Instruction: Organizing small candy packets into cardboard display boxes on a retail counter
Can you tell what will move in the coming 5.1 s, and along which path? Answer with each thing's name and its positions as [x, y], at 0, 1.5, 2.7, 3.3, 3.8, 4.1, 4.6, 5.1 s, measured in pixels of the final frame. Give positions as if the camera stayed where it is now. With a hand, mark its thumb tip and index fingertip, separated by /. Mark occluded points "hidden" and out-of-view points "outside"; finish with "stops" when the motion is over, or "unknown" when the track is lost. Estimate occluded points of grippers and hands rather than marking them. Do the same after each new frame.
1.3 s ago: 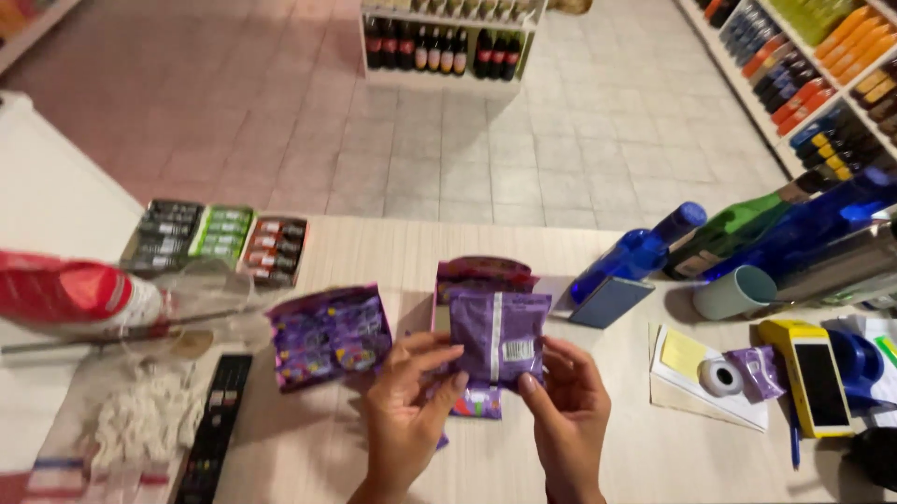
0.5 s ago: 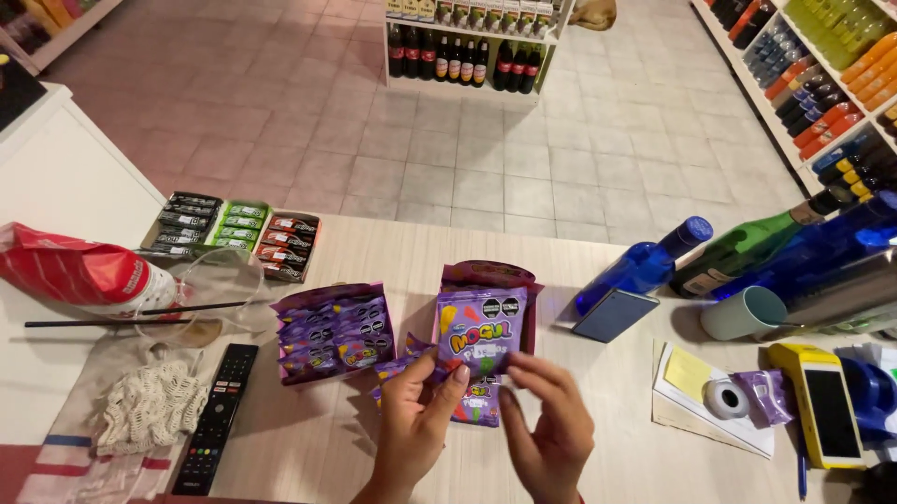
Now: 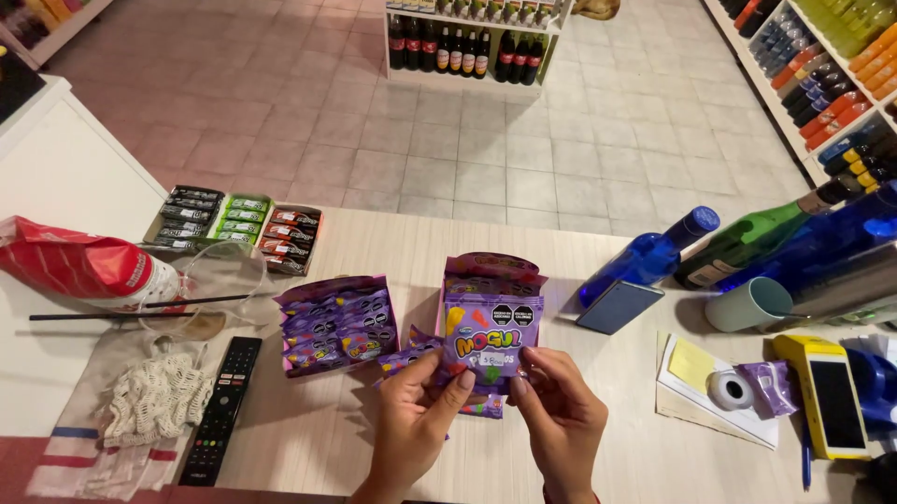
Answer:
purple Mogul candy packet: [491, 340] [500, 367] [498, 371] [512, 373] [511, 373] [506, 373] [502, 376] [497, 375]
left hand: [472, 376]/[477, 367] [483, 402]/[485, 395] [481, 410]/[480, 402] [492, 409]/[491, 402] [493, 411]/[492, 397] [490, 410]/[490, 398] [486, 412]/[485, 403] [481, 410]/[480, 399]
right hand: [515, 381]/[525, 352] [526, 408]/[534, 376] [606, 318]/[617, 303] [603, 329]/[610, 314] [601, 330]/[614, 312] [601, 339]/[623, 322] [619, 327]/[635, 327] [610, 334]/[632, 330]

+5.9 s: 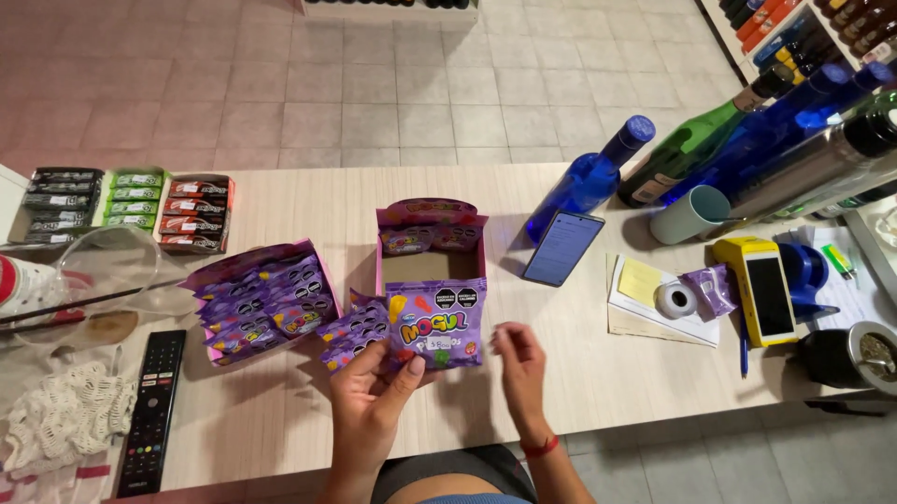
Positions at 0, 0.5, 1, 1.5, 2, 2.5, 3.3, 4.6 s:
purple Mogul candy packet: [435, 325] [451, 385] [440, 345] [424, 343] [427, 343] [427, 347] [424, 350] [400, 344]
left hand: [421, 361]/[423, 347] [445, 391]/[463, 389] [381, 362]/[411, 364] [410, 377]/[408, 356] [411, 378]/[408, 359] [411, 384]/[406, 365] [404, 385]/[404, 367] [395, 368]/[404, 347]
right hand: [499, 333]/[495, 331] [449, 381]/[432, 378] [459, 361]/[479, 370] [458, 370]/[457, 348] [460, 371]/[458, 347] [458, 375]/[456, 353] [457, 379]/[455, 357] [436, 363]/[440, 334]

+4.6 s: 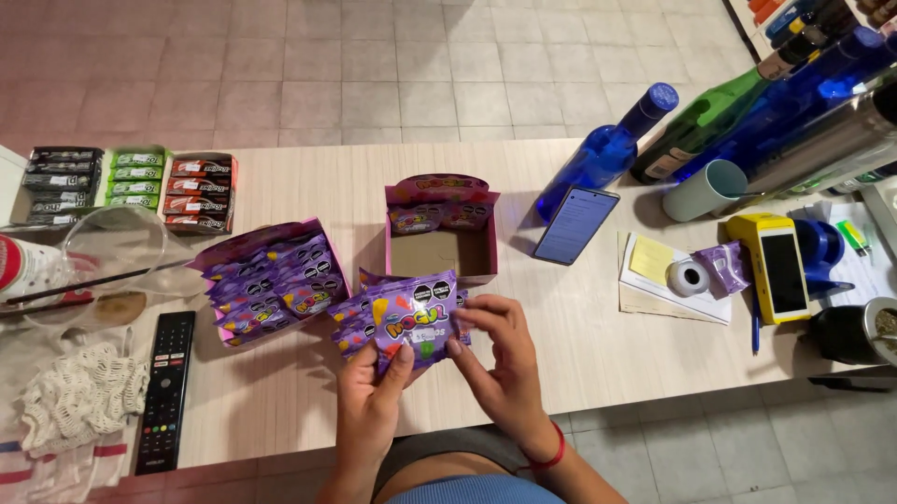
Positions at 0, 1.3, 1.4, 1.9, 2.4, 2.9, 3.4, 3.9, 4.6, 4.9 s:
purple Mogul candy packet: [415, 322] [425, 322] [425, 323] [429, 322] [437, 319] [440, 318] [455, 333] [422, 325] stops
left hand: [410, 346]/[417, 325] [395, 343]/[421, 323] [397, 344]/[422, 323] [400, 345]/[427, 343] [402, 345]/[409, 340] [403, 347]/[394, 321] [413, 346]/[416, 333] [430, 351]/[427, 366] [431, 353]/[415, 322] [433, 357]/[410, 314]
right hand: [452, 340]/[457, 311] [461, 342]/[460, 304] [461, 343]/[462, 304] [466, 342]/[465, 303] [472, 340]/[471, 305] [478, 340]/[490, 304] [472, 373]/[467, 319] [455, 370]/[447, 331] [455, 349]/[455, 314] [457, 344]/[455, 317]

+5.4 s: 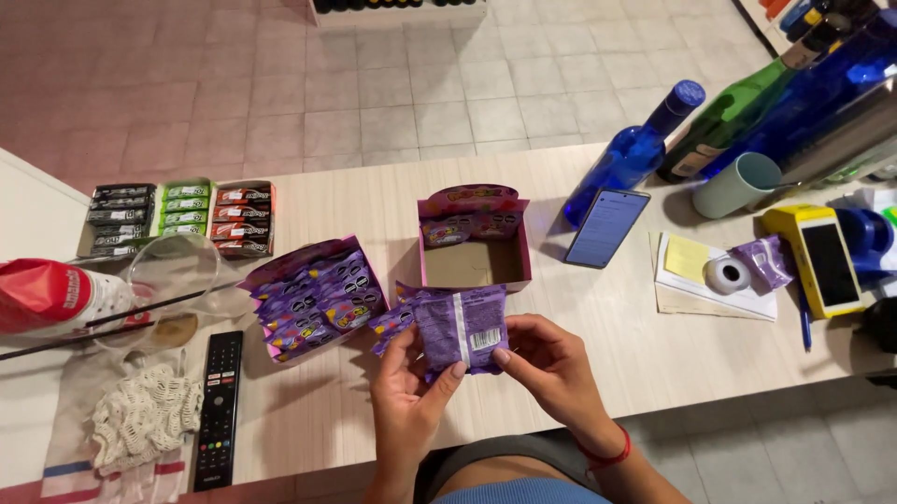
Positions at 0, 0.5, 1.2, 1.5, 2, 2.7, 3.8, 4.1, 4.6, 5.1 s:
purple Mogul candy packet: [461, 330] [470, 340] [482, 338] [481, 314] [458, 330] [462, 332] [482, 368] stops
purple Mogul candy packet: [447, 231] [447, 231] [447, 231] [447, 231] [447, 231] [447, 231] [459, 233] [472, 234] [468, 324] [482, 320]
left hand: [462, 365]/[431, 321] [478, 363]/[444, 319] [492, 353]/[451, 317] [453, 355]/[465, 320] [454, 355]/[459, 333] [431, 362]/[425, 327] [431, 237]/[438, 236] [456, 238]/[449, 231] [449, 296]/[440, 281] [492, 363]/[488, 326]
right hand: [495, 354]/[491, 330] [504, 364]/[503, 328] [501, 364]/[502, 338] [479, 376]/[478, 344] [504, 352]/[510, 335] [514, 344]/[520, 313] [528, 353]/[528, 337] [531, 339]/[532, 323] [491, 363]/[513, 312] [514, 354]/[536, 304]

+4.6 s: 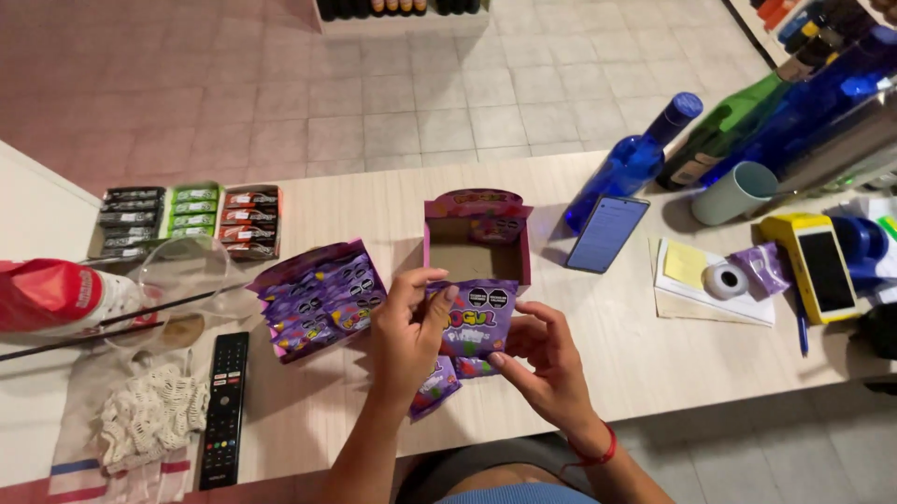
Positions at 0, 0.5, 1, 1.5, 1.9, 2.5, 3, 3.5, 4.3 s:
purple Mogul candy packet: [471, 319] [484, 315] [493, 319] [504, 320] [486, 328] [487, 329] [501, 309] [484, 305] [474, 307]
left hand: [453, 292]/[444, 278] [494, 357]/[491, 320] [504, 360]/[477, 312] [498, 365]/[473, 317] [471, 373]/[439, 331] [466, 367]/[442, 335] [476, 363]/[487, 310] [487, 343]/[480, 326] [468, 349]/[460, 341]
right hand: [493, 358]/[515, 309] [516, 349]/[538, 300] [524, 355]/[544, 316] [531, 353]/[551, 315] [511, 370]/[530, 329] [503, 374]/[519, 325] [516, 353]/[507, 318] [522, 338]/[525, 313] [508, 349]/[509, 323]

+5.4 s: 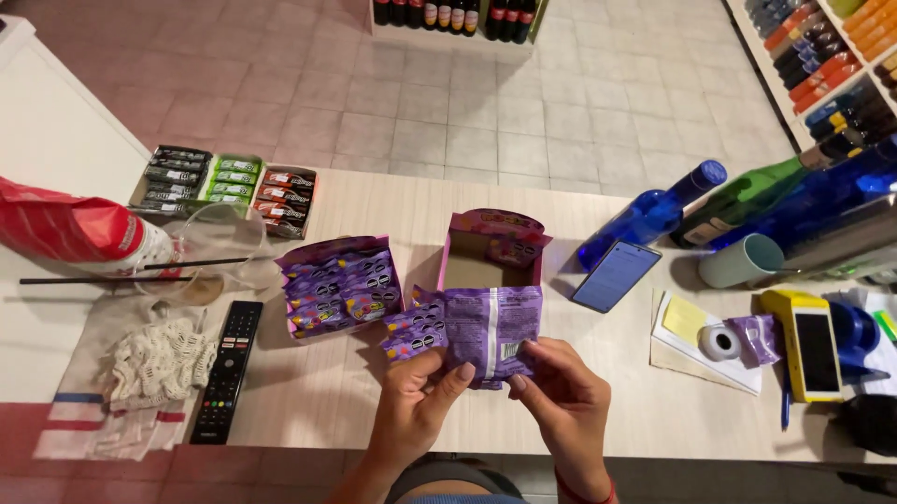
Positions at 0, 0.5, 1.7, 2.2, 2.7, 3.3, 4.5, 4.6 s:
purple Mogul candy packet: [492, 333] [508, 336] [515, 348] [519, 340] [521, 339] [500, 337] [479, 383] [478, 383]
left hand: [473, 369]/[451, 396] [491, 374]/[493, 367] [480, 385]/[469, 372] [490, 378]/[478, 371] [493, 377]/[473, 370] [503, 374]/[495, 349] [487, 277]/[493, 260] [487, 261]/[507, 243]
right hand: [512, 382]/[524, 347] [528, 382]/[540, 349] [501, 378]/[534, 341] [521, 368]/[531, 341] [546, 357]/[537, 337] [510, 377]/[506, 345] [487, 397]/[500, 392] [485, 400]/[502, 389]

